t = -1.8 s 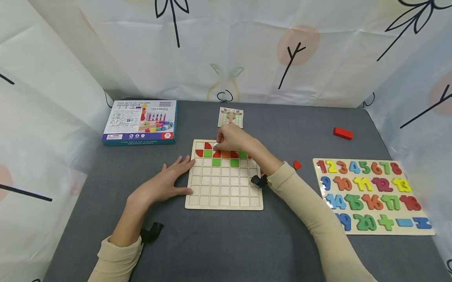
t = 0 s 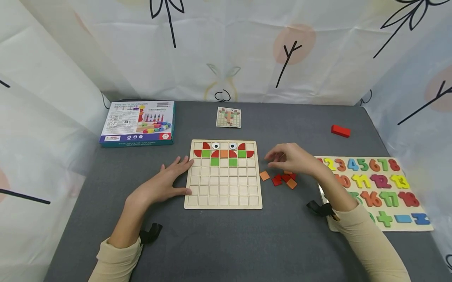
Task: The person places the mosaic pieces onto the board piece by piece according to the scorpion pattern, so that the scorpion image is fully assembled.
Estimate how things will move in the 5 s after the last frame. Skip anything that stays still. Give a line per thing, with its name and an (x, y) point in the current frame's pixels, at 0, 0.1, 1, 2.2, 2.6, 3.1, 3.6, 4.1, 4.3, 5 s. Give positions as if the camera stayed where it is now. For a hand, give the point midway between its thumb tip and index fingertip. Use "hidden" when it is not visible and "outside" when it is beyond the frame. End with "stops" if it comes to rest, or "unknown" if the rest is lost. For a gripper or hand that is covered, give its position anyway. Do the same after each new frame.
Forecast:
red quarter-circle tile: (285, 178) (285, 178) (287, 178) (263, 167) (251, 168) (241, 166) (235, 167) (232, 171) stops
right hand: (267, 165) (274, 171) (285, 181) (263, 170) (251, 169) (239, 166) (233, 168) (229, 175) (229, 174) (233, 170)

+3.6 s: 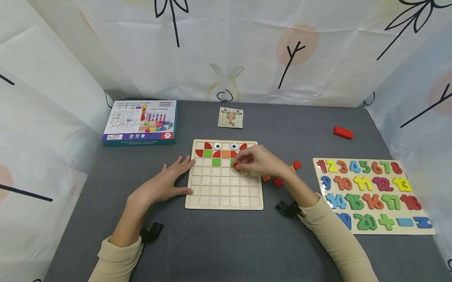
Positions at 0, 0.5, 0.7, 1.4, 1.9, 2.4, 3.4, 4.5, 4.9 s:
red quarter-circle tile: (297, 164) (297, 164) (297, 164) (297, 164) (297, 164) (297, 163) (294, 160) (244, 164) (224, 168)
right hand: (235, 169) (231, 175) (231, 174) (234, 170) (256, 168) (291, 165) (294, 162) (244, 164) (224, 167)

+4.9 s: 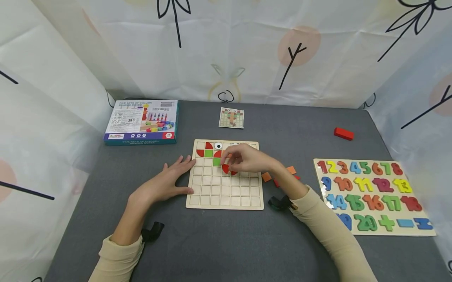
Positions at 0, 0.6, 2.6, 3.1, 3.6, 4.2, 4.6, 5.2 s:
orange square tile: (266, 177) (266, 177) (266, 177) (266, 177) (266, 177) (267, 177) (268, 177) (247, 166)
right hand: (225, 167) (215, 170) (234, 156) (234, 154) (249, 160) (267, 178) (268, 177) (247, 168)

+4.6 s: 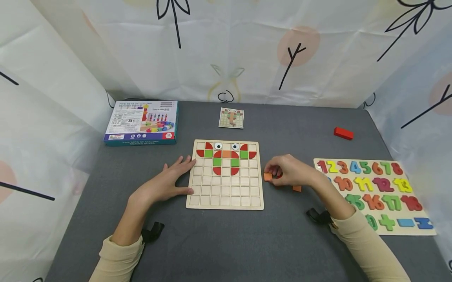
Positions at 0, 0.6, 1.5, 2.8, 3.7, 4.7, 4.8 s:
orange square tile: (268, 177) (247, 166) (227, 162) stops
orange square tile: hidden hidden hidden hidden (291, 169) (268, 167) (262, 166)
right hand: (268, 177) (247, 168) (225, 164) (241, 164) (289, 172) (268, 168) (263, 167)

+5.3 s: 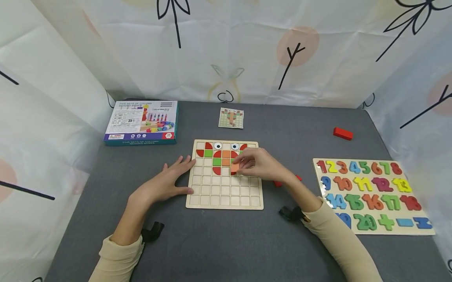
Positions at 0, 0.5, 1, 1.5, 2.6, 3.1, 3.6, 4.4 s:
orange square tile: (234, 168) (227, 170) stops
orange square tile: (297, 186) (297, 186) (297, 186) (297, 186) (297, 187) (281, 181) (250, 176) (227, 180)
right hand: (235, 169) (225, 172) (227, 171) (256, 176) (296, 189) (281, 183) (250, 179) (225, 182)

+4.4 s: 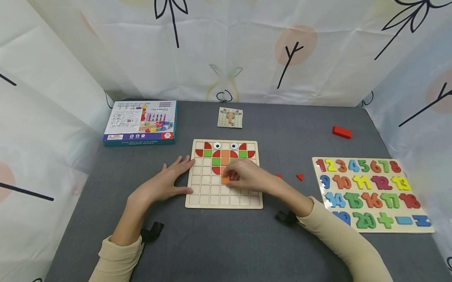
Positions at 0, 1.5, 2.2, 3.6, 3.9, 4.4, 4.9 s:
red quarter-circle tile: hidden (278, 181) (277, 181) (269, 180) (253, 181) (232, 187) (225, 189)
right hand: (225, 181) (277, 181) (274, 184) (266, 185) (252, 183) (231, 189) (225, 189)

